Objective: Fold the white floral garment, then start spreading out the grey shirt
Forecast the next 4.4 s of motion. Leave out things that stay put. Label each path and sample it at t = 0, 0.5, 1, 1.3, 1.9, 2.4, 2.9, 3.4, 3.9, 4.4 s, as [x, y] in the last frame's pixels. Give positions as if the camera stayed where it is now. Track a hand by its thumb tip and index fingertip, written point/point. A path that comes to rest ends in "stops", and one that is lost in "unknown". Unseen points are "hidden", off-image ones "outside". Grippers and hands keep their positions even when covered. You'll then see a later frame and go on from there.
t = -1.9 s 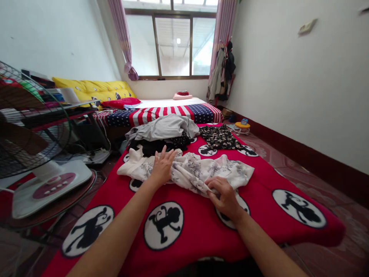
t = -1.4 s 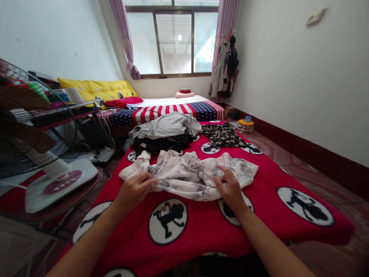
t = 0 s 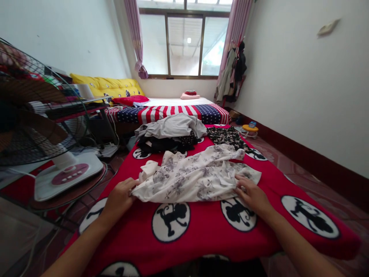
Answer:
white floral garment: [190, 177] [198, 202] [199, 166] [192, 166] [196, 176] [197, 191] [191, 191] [188, 193] [191, 198] [190, 194]
left hand: [138, 190]/[142, 185] [110, 192]/[111, 192] [132, 136]/[136, 135] [163, 180]/[158, 168] [189, 199]/[191, 200] [164, 166]/[164, 166] [169, 171]/[172, 169] [166, 166]/[160, 157] [179, 181]/[180, 169] [176, 176]/[170, 160]
right hand: [235, 189]/[236, 188] [302, 172]/[299, 171] [252, 130]/[254, 130] [215, 184]/[215, 172] [199, 210]/[193, 207] [227, 217]/[220, 216] [222, 209]/[207, 188] [237, 184]/[236, 176] [290, 194]/[289, 196] [220, 162]/[220, 160]

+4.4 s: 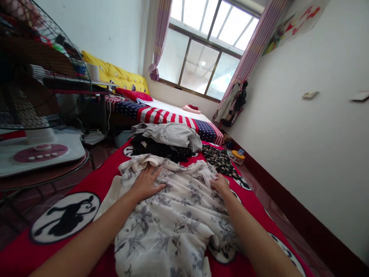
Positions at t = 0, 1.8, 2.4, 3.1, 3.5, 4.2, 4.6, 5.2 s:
white floral garment: [173, 208] [180, 203] [188, 205] [191, 187] [194, 189] [192, 196] [196, 199] [193, 193]
left hand: [164, 184]/[162, 167] [159, 161]/[160, 148] [122, 232]/[135, 214] [124, 181]/[129, 177] [136, 190]/[140, 181] [147, 166]/[143, 163] [143, 162]/[147, 158] [176, 205]/[177, 178]

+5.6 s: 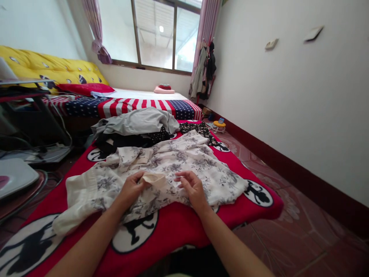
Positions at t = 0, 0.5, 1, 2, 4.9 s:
white floral garment: [167, 171] [159, 175] [154, 170] [153, 173] [160, 174]
left hand: [153, 178]/[154, 178] [145, 175]/[144, 173] unknown
right hand: [183, 179]/[180, 176] [229, 188]/[234, 175] [225, 156]/[227, 153] [215, 168]/[216, 171] [220, 155]/[222, 155]

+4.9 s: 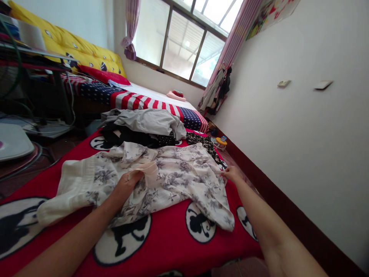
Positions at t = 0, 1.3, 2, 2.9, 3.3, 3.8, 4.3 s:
left hand: [146, 171]/[148, 173] [147, 172]/[150, 173] [148, 172]/[151, 172] [148, 174]/[152, 173] [146, 171]/[148, 171] [113, 230]/[127, 217] [123, 176]/[117, 183]
right hand: [222, 174]/[224, 174] [227, 164]/[229, 163] unknown

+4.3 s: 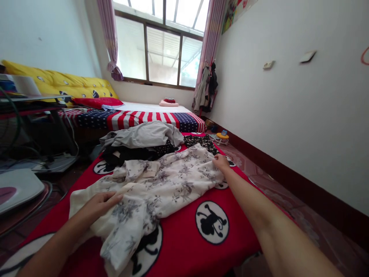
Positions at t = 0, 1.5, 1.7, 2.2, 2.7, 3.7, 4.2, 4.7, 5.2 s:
white floral garment: [159, 186] [157, 187] [159, 187] [162, 197] [164, 194] [174, 191] [169, 193] [174, 193] [164, 194]
left hand: [127, 195]/[123, 202] [108, 231]/[122, 220] [99, 227]/[108, 228] [88, 213]/[100, 201] [127, 198]/[128, 196] [73, 238]/[96, 224] [102, 253]/[90, 260] [86, 236]/[87, 215] [147, 196]/[151, 184]
right hand: [213, 160]/[213, 158] [224, 174]/[215, 171] [228, 177]/[220, 177] [234, 184]/[226, 185] [206, 183]/[207, 181] [127, 201]/[107, 196] [124, 184]/[124, 181] [136, 188]/[132, 180] [145, 225]/[140, 205]

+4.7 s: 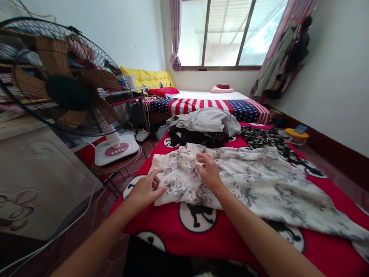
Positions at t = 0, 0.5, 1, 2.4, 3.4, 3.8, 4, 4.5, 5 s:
white floral garment: [234, 181] [220, 179] [215, 178] [221, 182] [213, 183] [217, 184] [215, 183] [217, 184] [231, 184]
left hand: [167, 185]/[166, 172] [205, 174]/[208, 166] [207, 185]/[206, 169] [209, 131]/[207, 133] [208, 178]/[210, 176] [205, 167]/[205, 169] [206, 170]/[207, 170] [204, 175]/[209, 176] [204, 170]/[206, 168]
right hand: [197, 164]/[194, 157] [202, 197]/[198, 180] [294, 197]/[296, 185] [263, 175]/[262, 170] [267, 154]/[273, 151] [307, 145]/[309, 147] [312, 166]/[316, 169] [305, 180]/[305, 177] [210, 173]/[209, 173]

